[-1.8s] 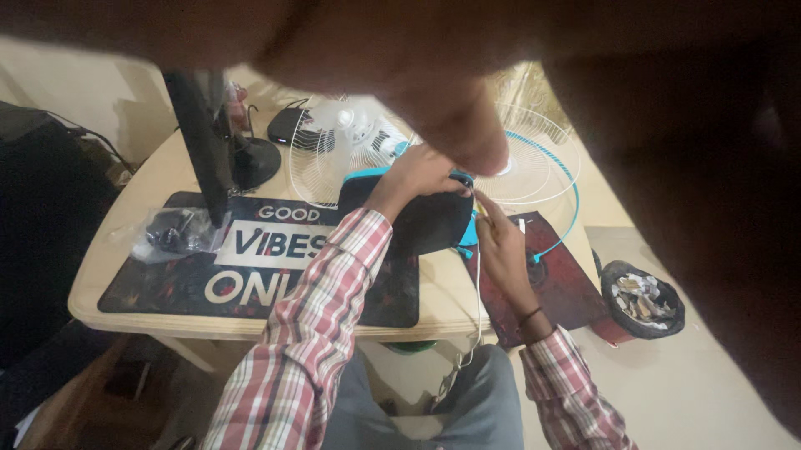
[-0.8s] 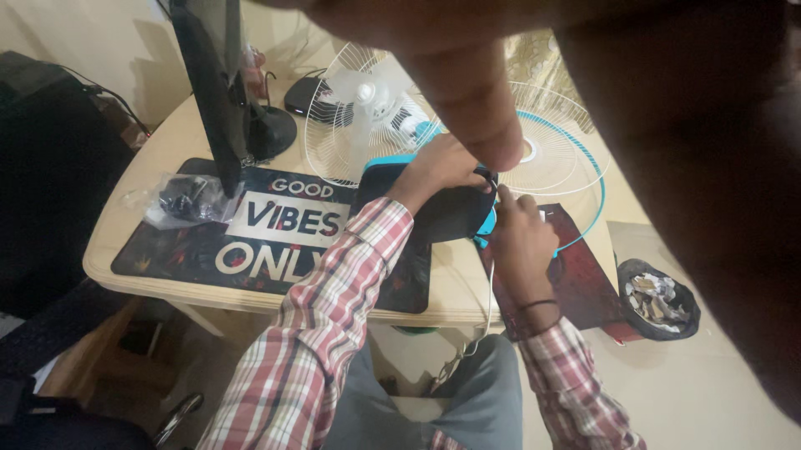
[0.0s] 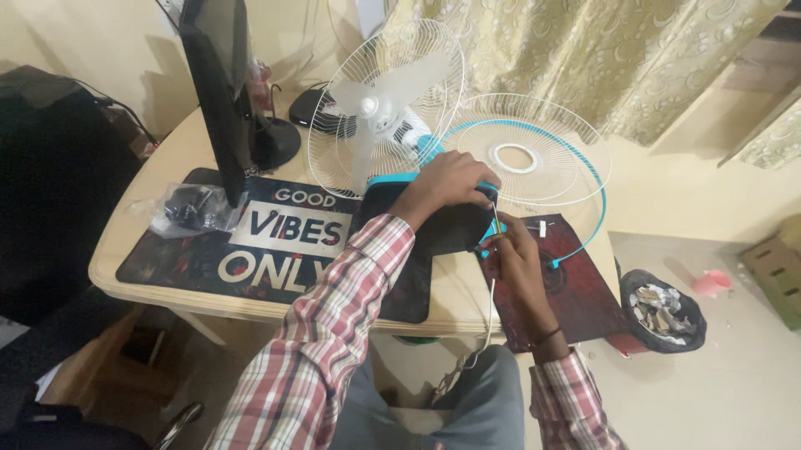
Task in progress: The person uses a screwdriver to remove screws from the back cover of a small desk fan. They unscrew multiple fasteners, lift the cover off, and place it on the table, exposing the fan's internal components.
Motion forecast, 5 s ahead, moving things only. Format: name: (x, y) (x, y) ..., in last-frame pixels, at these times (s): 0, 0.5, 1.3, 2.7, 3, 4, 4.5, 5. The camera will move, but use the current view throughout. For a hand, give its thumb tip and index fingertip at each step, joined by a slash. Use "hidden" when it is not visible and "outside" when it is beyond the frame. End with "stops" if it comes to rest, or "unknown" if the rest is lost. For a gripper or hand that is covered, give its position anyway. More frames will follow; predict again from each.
blue and white desk fan with black base cover: (407, 162) (413, 168) (412, 168) (408, 182) (404, 183) (416, 168) stops
yellow-handled screwdriver: (498, 229) (500, 229) (499, 228) (493, 243) (496, 256) stops
left hand: (486, 205)/(494, 183) (482, 213)/(494, 195) (484, 210)/(494, 189) (476, 221)/(490, 200) (474, 220)/(489, 200) (475, 218)/(492, 199) (474, 223)/(491, 204) (476, 222)/(491, 208)

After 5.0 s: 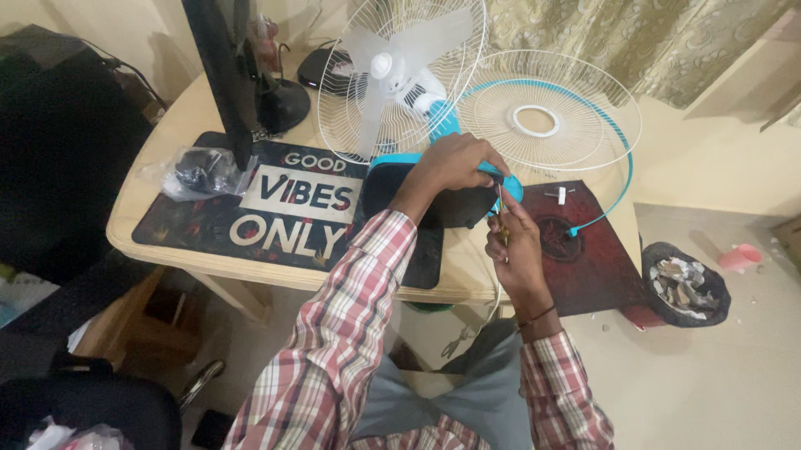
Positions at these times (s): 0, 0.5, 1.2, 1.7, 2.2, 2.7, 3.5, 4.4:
yellow-handled screwdriver: (503, 221) (502, 223) (505, 218) (503, 219) (504, 218) (505, 207) (518, 191) (522, 193)
left hand: (488, 186)/(505, 171) (488, 185)/(506, 171) (485, 183)/(504, 170) (486, 182)/(503, 169) (486, 182)/(505, 170) (486, 184)/(504, 170) (486, 157)/(511, 118) (485, 142)/(501, 121)
right hand: (504, 213)/(498, 190) (502, 214)/(499, 189) (506, 208)/(495, 189) (506, 210)/(497, 188) (508, 211)/(493, 201) (501, 216)/(508, 190) (512, 174)/(498, 191) (495, 184)/(507, 185)

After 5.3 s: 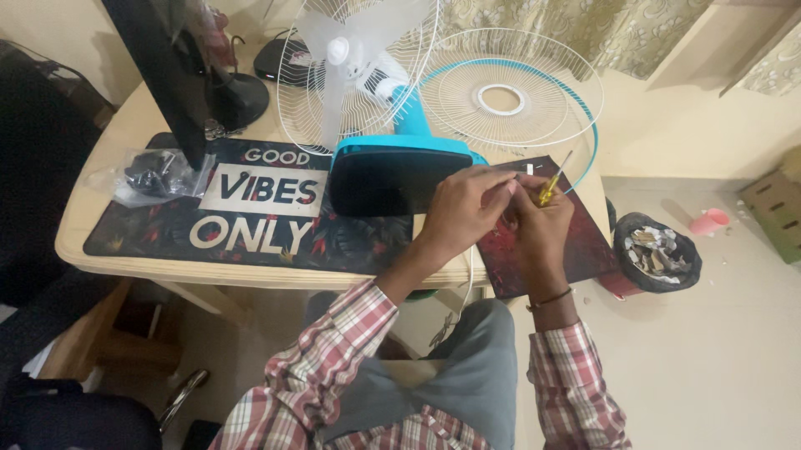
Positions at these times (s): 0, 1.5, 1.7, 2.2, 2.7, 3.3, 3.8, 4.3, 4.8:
yellow-handled screwdriver: (551, 186) (615, 179) (594, 165) (555, 162) (584, 177) (572, 173) (572, 158) (593, 171) (541, 173)
left hand: (512, 187)/(514, 173) (520, 190)/(518, 166) (519, 186)/(518, 163) (516, 188)/(517, 166) (518, 186)/(516, 161) (524, 186)/(520, 153) (516, 184)/(514, 156) stops
right hand: (515, 182)/(514, 182) (581, 179)/(587, 177) (573, 172)/(578, 169) (551, 167)/(555, 166) (560, 180)/(560, 176) (546, 177)/(547, 176) (560, 168)/(562, 167) (586, 172)/(598, 156) (536, 185)/(547, 171)

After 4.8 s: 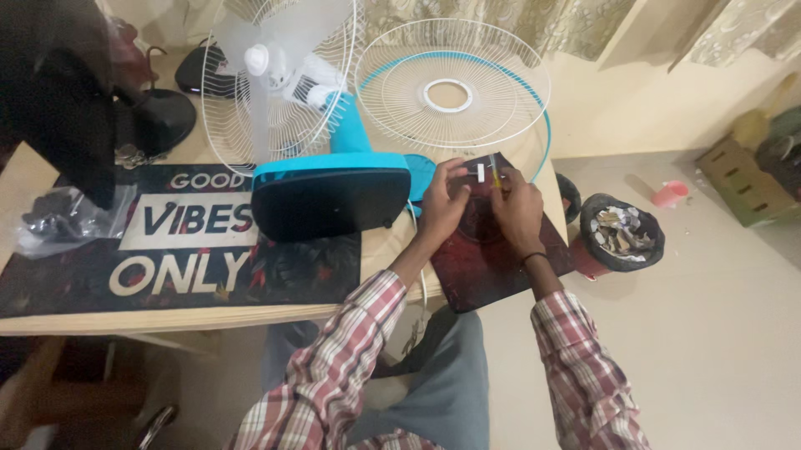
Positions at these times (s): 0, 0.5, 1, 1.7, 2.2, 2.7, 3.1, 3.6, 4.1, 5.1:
blue and white desk fan with black base cover: (315, 127) (315, 127) (315, 127) (315, 127) (320, 135) (320, 126) (316, 131) (319, 125) (334, 108) (338, 89)
yellow-handled screwdriver: (496, 179) (481, 190) (466, 211) stops
left hand: (468, 186)/(461, 161) (440, 224)/(435, 188) (364, 253)/(359, 222) (363, 251)/(356, 233) (388, 207)/(407, 143) (381, 197)/(377, 151) (377, 176)/(361, 115) (366, 131)/(346, 58) (346, 230)/(327, 215) (371, 153)/(371, 138)
right hand: (494, 189)/(504, 173) (479, 195)/(489, 186) (408, 233)/(417, 224) (386, 232)/(399, 236) (387, 246)/(393, 238) (397, 251)/(396, 239) (377, 225)/(387, 190) (372, 203)/(374, 166) (380, 179)/(384, 155) (488, 203)/(490, 197)

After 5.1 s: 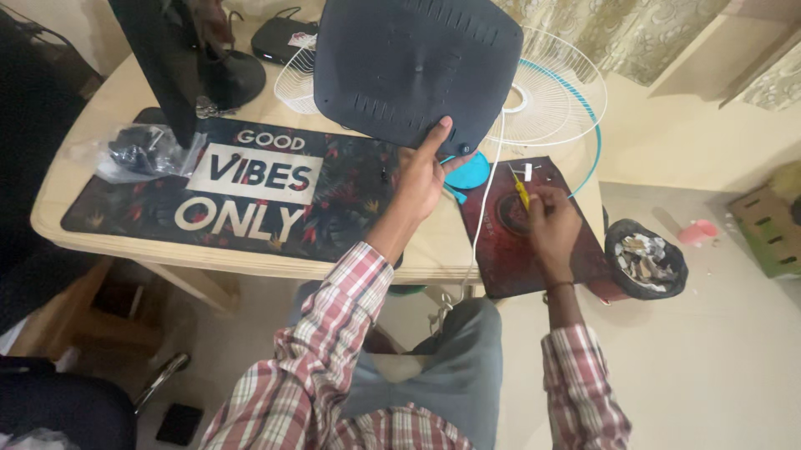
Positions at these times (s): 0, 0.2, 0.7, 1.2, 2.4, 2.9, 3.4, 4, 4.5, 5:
yellow-handled screwdriver: (521, 190) (518, 190) (520, 193) (515, 210) (464, 203) (469, 198) (484, 183) (482, 186) (486, 187) (491, 187)
left hand: (447, 126)/(445, 114) (444, 128)/(436, 113) (438, 132)/(430, 113) (437, 131)/(425, 113) (439, 129)/(432, 115) (445, 129)/(447, 122) (456, 135)/(452, 123) stops
right hand: (536, 197)/(538, 192) (519, 201)/(526, 187) (521, 205)/(530, 189) (528, 200)/(521, 174) (478, 190)/(459, 172) (480, 188)/(460, 186) (488, 179)/(481, 174) (487, 197)/(493, 165) (499, 182)/(491, 147) (497, 202)/(481, 161)

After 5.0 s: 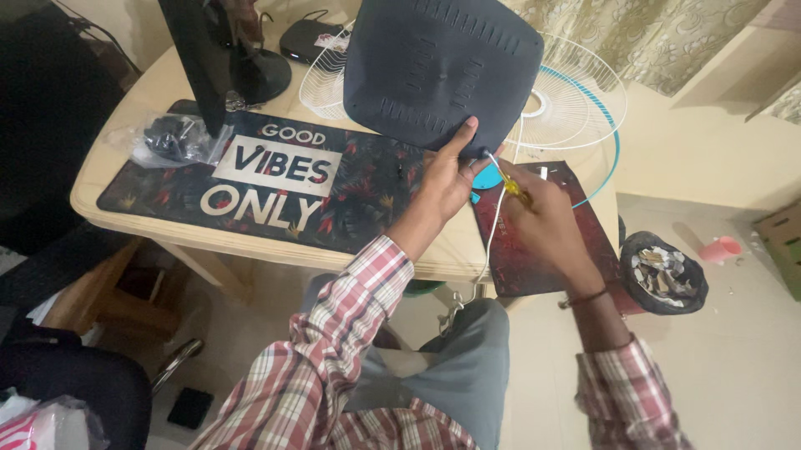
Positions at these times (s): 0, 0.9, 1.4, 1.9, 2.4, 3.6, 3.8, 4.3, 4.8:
yellow-handled screwdriver: (508, 183) (499, 193) (498, 193) (498, 185) (500, 184) (519, 206) (507, 200) (503, 194) (498, 185)
right hand: (514, 202)/(499, 161) (508, 188)/(496, 183) (508, 190)/(491, 181) (503, 192)/(491, 182) (502, 188)/(498, 180) (518, 198)/(505, 177) (513, 193)/(498, 176) (510, 185)/(493, 171) (501, 190)/(488, 171)

